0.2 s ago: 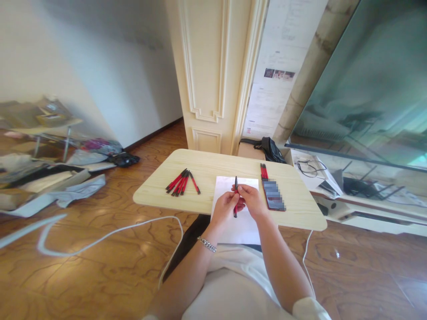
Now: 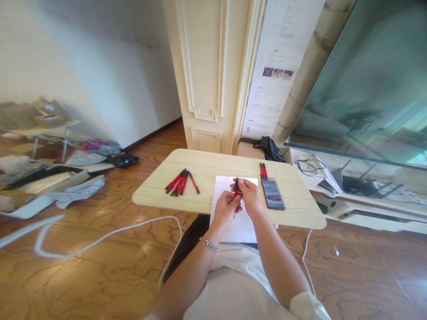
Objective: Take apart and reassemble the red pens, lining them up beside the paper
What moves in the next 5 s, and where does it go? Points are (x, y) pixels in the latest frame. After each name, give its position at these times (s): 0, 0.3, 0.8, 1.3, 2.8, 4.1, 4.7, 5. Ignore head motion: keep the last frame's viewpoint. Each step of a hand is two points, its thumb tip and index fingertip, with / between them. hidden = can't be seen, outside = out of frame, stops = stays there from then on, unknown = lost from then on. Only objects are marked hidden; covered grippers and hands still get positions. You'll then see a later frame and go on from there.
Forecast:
red pen: (236, 196) (236, 193) (237, 198) (237, 203) (235, 207) (227, 210) stops
left hand: (240, 196)/(238, 198) (239, 196)/(240, 205) (240, 197)/(242, 205) (240, 197)/(244, 203) (240, 200)/(241, 197) (231, 198)/(231, 195) (234, 200)/(234, 197) (231, 198)/(232, 195)
right hand: (241, 180)/(235, 181) (240, 179)/(234, 185) (240, 182)/(237, 185) (240, 183)/(238, 186) (240, 185)/(235, 185) (230, 190)/(231, 192) (238, 178)/(237, 185) (236, 192)/(238, 195)

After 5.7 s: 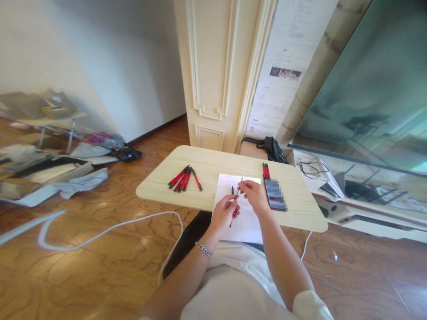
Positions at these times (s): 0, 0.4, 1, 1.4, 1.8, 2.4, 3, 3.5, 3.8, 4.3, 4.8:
red pen: (232, 212) (231, 213) (234, 211) (235, 208) (235, 208) (236, 211) (239, 207) (251, 194) stops
thin ink refill: (240, 185) (243, 193) stops
left hand: (239, 200)/(239, 197) (236, 199)/(236, 196) (238, 197)/(241, 203) (238, 198)/(241, 204) (237, 199)/(241, 204) (238, 196)/(237, 203) (242, 191)/(240, 194) (234, 191)/(232, 193) (232, 192)/(229, 193) (234, 198)/(235, 204) (241, 204)/(241, 206)
right hand: (241, 184)/(238, 187) (243, 190)/(243, 193) (239, 193)/(234, 196) (239, 195)/(233, 197) (238, 197)/(233, 198) (248, 192)/(245, 194) (239, 202)/(238, 198) (251, 193)/(252, 193) (249, 192)/(251, 194) (258, 196)/(255, 195) (249, 188)/(253, 192)

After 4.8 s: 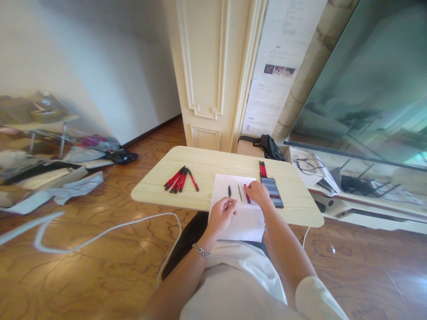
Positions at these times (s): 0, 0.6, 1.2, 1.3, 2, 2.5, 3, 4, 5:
red pen: (248, 195) (246, 189) (231, 195) (231, 195) (233, 198) (233, 198) (231, 198) (232, 199) (220, 195)
thin ink refill: (240, 193) (240, 193) (240, 193) (240, 193) (240, 193) (239, 193) (239, 192) (236, 184) (221, 181)
left hand: (238, 202)/(238, 205) (239, 201)/(239, 199) (236, 199)/(236, 196) (236, 199)/(236, 195) (237, 201)/(238, 196) (237, 202)/(239, 198) (235, 201)/(236, 198) (236, 202)/(238, 198) (226, 197)/(225, 193)
right hand: (246, 187)/(250, 190) (248, 183)/(246, 185) (246, 189)/(244, 188) (245, 191)/(244, 190) (242, 185)/(239, 182) (238, 192)/(236, 189) (239, 189)/(241, 191) (238, 184)/(237, 183) (233, 189)/(232, 189)

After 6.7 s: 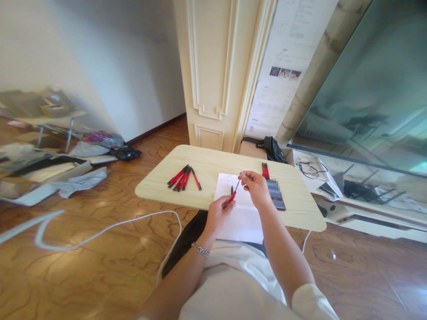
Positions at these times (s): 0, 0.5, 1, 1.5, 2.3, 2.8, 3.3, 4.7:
black pen grip tip: (232, 190) (232, 190) (234, 194) (245, 173) (245, 175) (238, 186) hidden hidden
left hand: (236, 202)/(236, 198) (234, 201)/(235, 198) (232, 200)/(233, 196) (237, 202)/(238, 199) (237, 204)/(238, 201) (237, 203)/(239, 200) (238, 203)/(242, 206) (243, 205)/(241, 206)
right hand: (243, 175)/(240, 175) (236, 185)/(233, 185) (232, 189)/(234, 191) (249, 169)/(248, 168) (248, 171)/(246, 170) (240, 182)/(238, 181) (243, 186)/(241, 185) (248, 185)/(243, 186)

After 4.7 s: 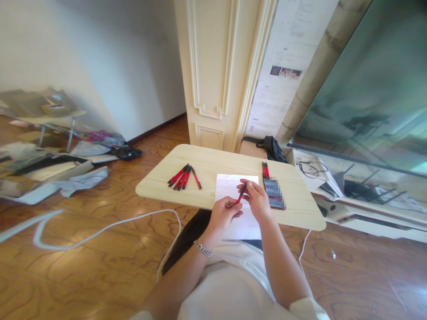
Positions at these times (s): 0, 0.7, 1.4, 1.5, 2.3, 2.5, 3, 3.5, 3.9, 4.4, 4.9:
red pen: (239, 199) (239, 200) (239, 202) (239, 202) (232, 192) (234, 190) (263, 186) (262, 188) (261, 186) (247, 178) (243, 179)
left hand: (243, 204)/(240, 205) (243, 205)/(241, 206) (244, 206)/(240, 207) (244, 206)/(240, 207) (238, 194)/(237, 193) (240, 191)/(242, 191) (237, 198)/(235, 194) (229, 196)/(230, 192) (224, 190)/(227, 185) stops
right hand: (247, 184)/(242, 185) (246, 185)/(242, 188) (245, 187)/(243, 189) (245, 187)/(244, 190) (247, 192)/(243, 192) (247, 195)/(245, 194) (278, 175)/(269, 179) (274, 175)/(267, 180) (274, 172)/(267, 176) (254, 168)/(245, 177) (234, 179)/(234, 183)

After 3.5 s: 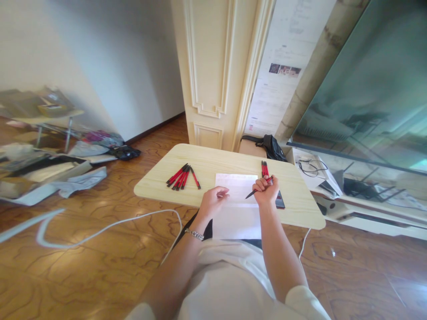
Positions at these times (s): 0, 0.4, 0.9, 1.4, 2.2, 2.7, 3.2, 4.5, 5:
red pen: (262, 187) (261, 185) (246, 177) (243, 178) (242, 179) (248, 178) (262, 183) (243, 187) (247, 192)
left hand: (229, 195)/(229, 191) (223, 189)/(226, 184) (225, 191)/(227, 188) (225, 191)/(226, 187) (225, 191)/(226, 187) (225, 191)/(226, 187) (224, 190)/(226, 188) (236, 183)/(237, 184) (244, 185)/(246, 183)
right hand: (274, 174)/(267, 179) (273, 171)/(266, 175) (254, 167)/(244, 176) (234, 179)/(233, 182) (232, 180)/(232, 181) (242, 173)/(239, 177) (275, 171)/(262, 177) (256, 188)/(249, 188) (251, 197)/(247, 195)

